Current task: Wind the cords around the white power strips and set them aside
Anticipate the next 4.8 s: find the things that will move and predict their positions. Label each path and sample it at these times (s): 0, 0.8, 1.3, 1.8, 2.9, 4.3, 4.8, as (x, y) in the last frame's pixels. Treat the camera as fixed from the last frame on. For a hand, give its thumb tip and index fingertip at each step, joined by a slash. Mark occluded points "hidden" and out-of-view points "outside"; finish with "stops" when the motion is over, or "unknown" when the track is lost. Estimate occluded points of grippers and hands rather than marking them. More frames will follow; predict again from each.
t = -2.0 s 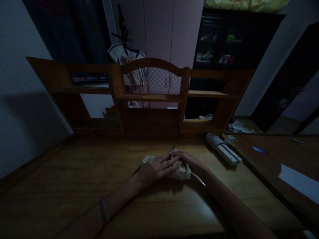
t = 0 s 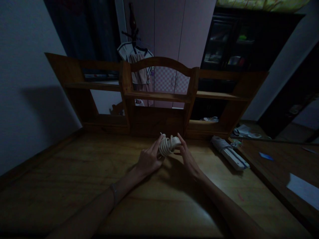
long off-white power strip with cream cord: (162, 151) (167, 162) (171, 165) stops
left hand: (164, 155)/(164, 136) (172, 157)/(171, 147) (170, 152)/(171, 147) (170, 153)/(170, 148) (166, 149)/(172, 150) (170, 155)/(172, 149) (170, 155)/(173, 150)
right hand: (182, 146)/(180, 135) (177, 152)/(174, 148) (176, 151)/(175, 150) (172, 155)/(176, 143) (176, 154)/(176, 143) stops

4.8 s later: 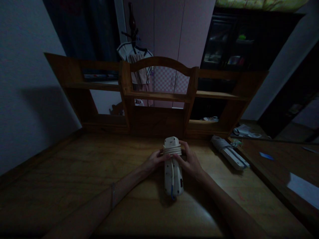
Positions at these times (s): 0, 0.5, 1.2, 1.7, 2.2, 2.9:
long off-white power strip with cream cord: (173, 165) (173, 166) (168, 159) (168, 159) (172, 160) (207, 154)
left hand: (170, 155)/(173, 150) (170, 155)/(172, 149) (169, 154)/(168, 147) (169, 153)/(166, 145) (175, 161)/(171, 146) (178, 172)/(177, 153)
right hand: (175, 155)/(177, 143) (187, 143)/(177, 147) (178, 149)/(176, 155) (175, 151)/(175, 156) (176, 149)/(178, 142) (210, 142)/(209, 143)

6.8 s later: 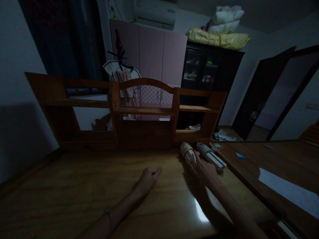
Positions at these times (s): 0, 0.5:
right hand: (191, 163)/(194, 153) (196, 156)/(194, 152)

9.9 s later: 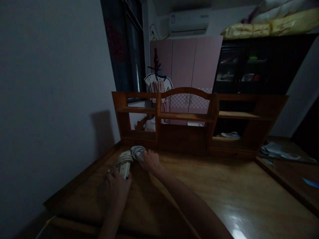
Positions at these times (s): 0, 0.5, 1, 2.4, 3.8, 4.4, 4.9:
left hand: (129, 171)/(115, 166) (133, 168)/(121, 160) (187, 165)/(187, 166) (194, 176)/(193, 172) (192, 178)/(191, 175) stops
right hand: (139, 161)/(144, 153) (169, 161)/(166, 158) (210, 165)/(211, 170) (196, 179)/(200, 183) (197, 181)/(202, 187) stops

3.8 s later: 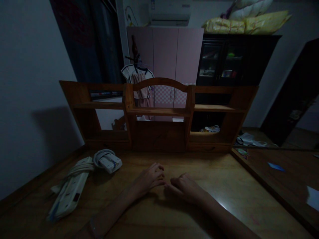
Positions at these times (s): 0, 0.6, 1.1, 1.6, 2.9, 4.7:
white power strip with gray cord: (108, 161) (108, 161) (108, 161) (108, 161) hidden (190, 199)
right hand: (168, 186)/(175, 190) (168, 185)/(175, 190) (168, 185)/(175, 190) (168, 184)/(175, 190) (179, 170)/(181, 178) (175, 186)/(170, 169)

